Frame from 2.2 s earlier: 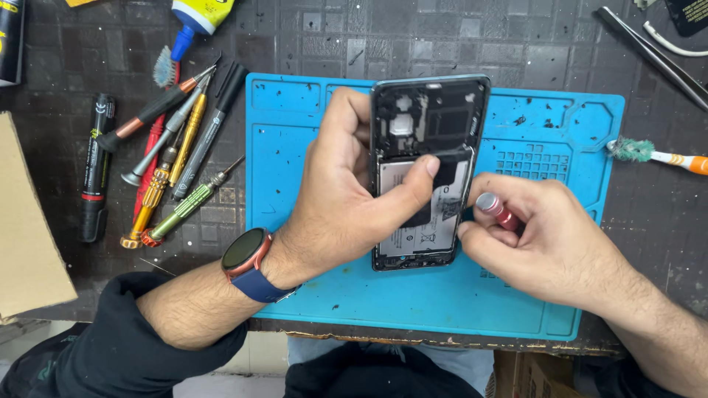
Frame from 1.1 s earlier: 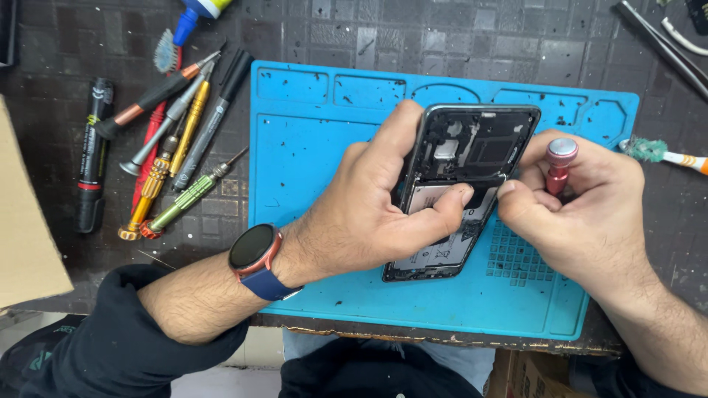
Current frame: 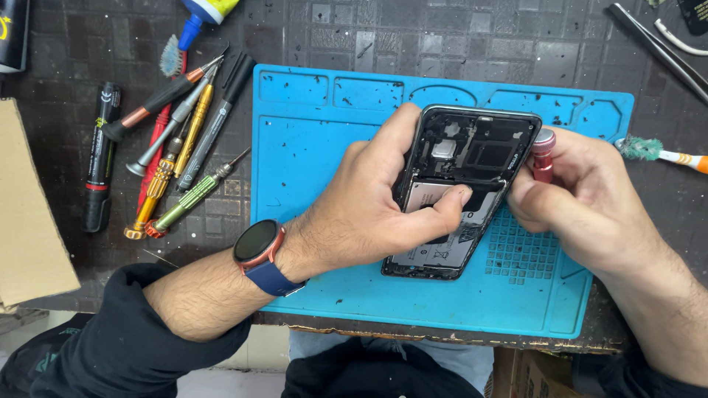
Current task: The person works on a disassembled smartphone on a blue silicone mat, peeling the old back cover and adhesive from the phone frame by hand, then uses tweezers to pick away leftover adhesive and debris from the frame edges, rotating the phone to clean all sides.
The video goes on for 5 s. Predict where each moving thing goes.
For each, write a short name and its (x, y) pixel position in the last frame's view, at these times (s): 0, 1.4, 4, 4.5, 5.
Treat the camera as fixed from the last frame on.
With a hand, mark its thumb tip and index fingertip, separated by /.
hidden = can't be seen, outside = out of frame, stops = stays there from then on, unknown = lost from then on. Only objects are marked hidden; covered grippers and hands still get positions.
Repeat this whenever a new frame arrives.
opened smartphone body with exposed battery: (457, 192) (436, 162) (458, 253) stops
pink-red metal handled tool: (543, 161) hidden (702, 77) stops
left hand: (463, 201)/(441, 146) (423, 136)/(421, 95) unknown
right hand: (525, 192)/(499, 176) (612, 89)/(641, 52) (490, 199)/(494, 160) (545, 197)/(539, 143) (553, 146)/(552, 128)

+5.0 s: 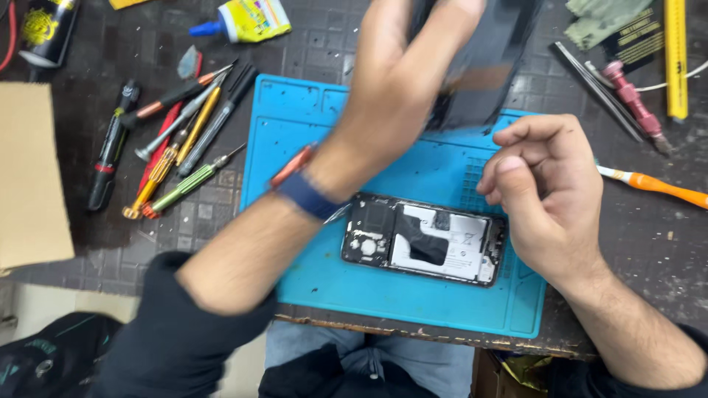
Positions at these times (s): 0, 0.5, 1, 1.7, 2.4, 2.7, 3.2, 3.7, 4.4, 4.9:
grey phone back cover with orange flex cable: (482, 55) (466, 202) (456, 221) (441, 238) (430, 246) (439, 248) (441, 249) (436, 250) (448, 257) (442, 239)
left hand: outside (437, 196)/(423, 188) (427, 187)/(414, 193) (424, 174)/(411, 180) (414, 184)/(403, 191) (410, 172)/(404, 193) (415, 187)/(408, 189) (410, 192)/(394, 193) (392, 138)/(378, 138) (409, 165)/(396, 159)
right hand: (507, 153)/(507, 138) (521, 164)/(507, 152) (503, 186)/(484, 174) (476, 202)/(454, 187) (469, 205)/(450, 189) (475, 203)/(452, 191) (476, 206)/(455, 194) (474, 207)/(451, 193) (481, 208)/(465, 212) (481, 202)/(476, 207)

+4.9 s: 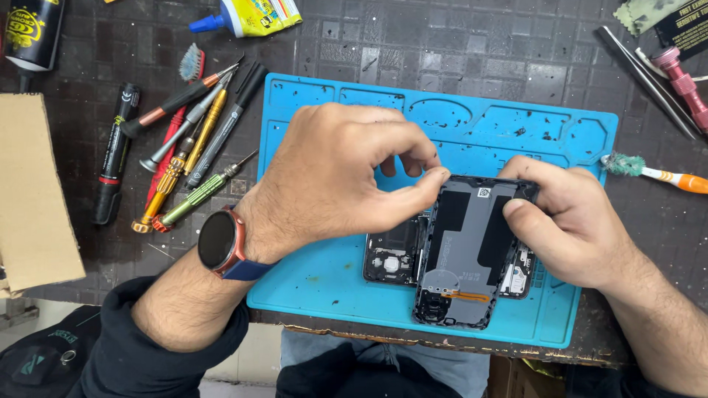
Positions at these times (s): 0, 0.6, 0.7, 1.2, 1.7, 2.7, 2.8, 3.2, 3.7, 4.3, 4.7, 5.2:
grey phone back cover with orange flex cable: (472, 251) (464, 257) (466, 264) (473, 260) (470, 253) (461, 255) (460, 256) (459, 255) (454, 248) (461, 246) (461, 246) (456, 250)
left hand: (440, 175)/(425, 168) (433, 192)/(414, 187) (429, 193)/(411, 191) (415, 160)/(390, 157) (441, 187)/(425, 177) (432, 181)/(415, 177) (433, 182)/(414, 178) (432, 173)/(412, 172) (435, 171)/(410, 170) (386, 126)/(371, 136) (422, 104)/(400, 69) (444, 182)/(436, 176)
right hand: (512, 206)/(505, 211) (501, 210)/(489, 206) (499, 213)/(478, 197) (508, 206)/(493, 210) (507, 202)/(496, 204) (495, 202)/(481, 190) (495, 203)/(483, 193) (495, 198)/(481, 186) (495, 195)/(482, 189) (504, 197)/(493, 198) (501, 197)/(493, 196) (493, 201)/(484, 189)

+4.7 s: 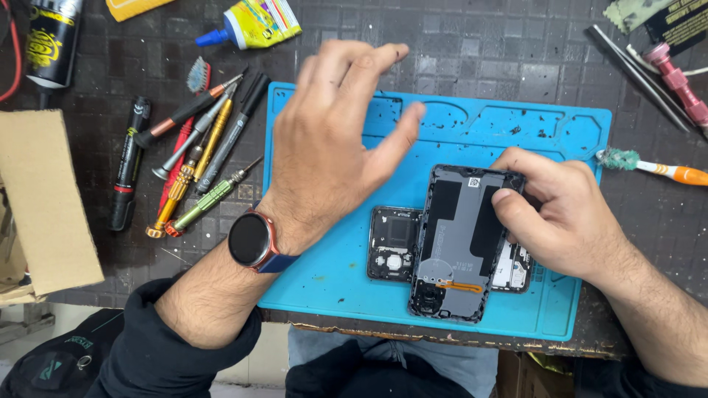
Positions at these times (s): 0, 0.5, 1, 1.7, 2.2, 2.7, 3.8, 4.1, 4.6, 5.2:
opened smartphone body with exposed battery: (448, 250) (448, 250) (448, 250) (448, 250) (448, 250) (448, 250) (448, 250) (448, 250) (458, 254) (499, 240)
grey phone back cover with orange flex cable: (462, 243) (457, 247) (448, 236) (438, 249) (444, 245) (438, 244) (397, 181) (364, 135) (349, 124) (346, 138)
metal tweezers: (641, 77) (641, 77) (641, 77) (641, 77) (641, 77) (635, 73) (553, 192) (457, 234) (462, 247) hidden
left hand: (418, 106)/(396, 74) (442, 181)/(435, 176) (474, 175)/(446, 179) (463, 189)/(436, 183) (467, 183)/(433, 183) (450, 179)/(422, 185) (418, 108)/(380, 102) (347, 48)/(325, 59) (323, 35)/(303, 53) (319, 41)/(306, 61)
right hand: (500, 194)/(492, 193) (492, 198)/(484, 187) (487, 197)/(490, 170) (476, 212)/(479, 183) (480, 206)/(478, 179) (642, 94)/(655, 88) (543, 205)/(548, 160) (450, 298)/(454, 206) (455, 287)/(462, 220) (502, 268)/(519, 232)

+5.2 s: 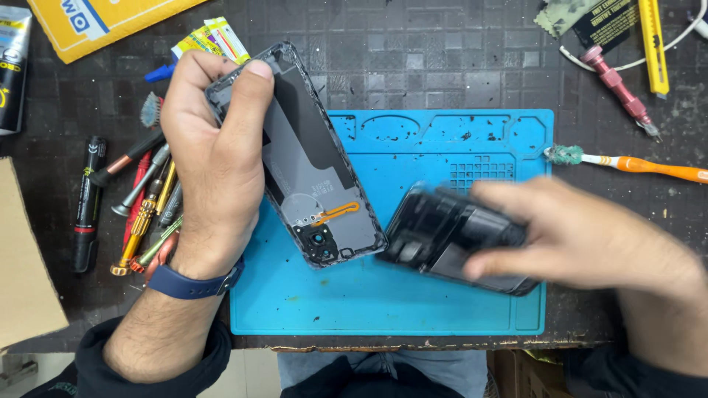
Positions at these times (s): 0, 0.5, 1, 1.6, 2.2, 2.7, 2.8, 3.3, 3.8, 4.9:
opened smartphone body with exposed battery: (462, 241) (685, 68) (681, 72) hidden hidden hidden hidden hidden hidden hidden
grey phone back cover with orange flex cable: (299, 157) (375, 235) (373, 246) (377, 242) (378, 241) (377, 248) stops
metal tweezers: hidden hidden hidden (538, 112) (474, 157) (489, 165) (488, 166) (481, 162) (482, 166) (470, 176)
left hand: (259, 67)/(251, 86) (392, 171)/(388, 159) (396, 184)/(365, 169) (397, 167)/(376, 167) (399, 169)/(376, 167) (403, 180)/(379, 171) (404, 179)/(380, 170) (413, 181)/(386, 167) (410, 185)/(386, 173) (408, 187)/(385, 173)
right hand: (469, 268)/(484, 231) (641, 65)/(654, 43) (655, 63)/(654, 48) (570, 132)/(550, 131) (456, 188)/(465, 162) (458, 174)/(466, 174) (456, 175)/(467, 174) (451, 175)/(462, 180) (448, 183)/(455, 194) (445, 198)/(453, 208)

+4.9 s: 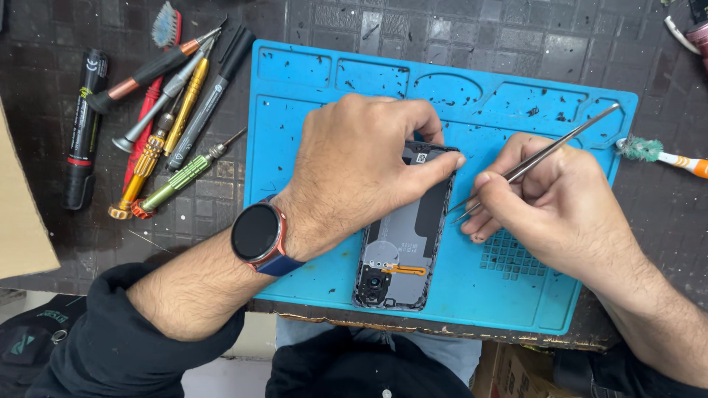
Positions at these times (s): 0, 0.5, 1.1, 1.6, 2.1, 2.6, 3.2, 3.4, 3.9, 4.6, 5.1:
metal tweezers: (533, 161) (550, 161) (538, 159) (552, 161) (543, 164) (552, 159) (553, 155) (551, 152) (546, 152) (558, 154) (558, 160)
right hand: (485, 180)/(490, 192) (493, 169)/(503, 176) (484, 177)/(492, 189) (497, 171)/(505, 178) (488, 177)/(495, 197) (495, 172)/(500, 171) (490, 180)/(491, 178) (490, 173)/(490, 174) (492, 174)/(494, 177) (491, 180)/(495, 172) (488, 185)/(494, 178)

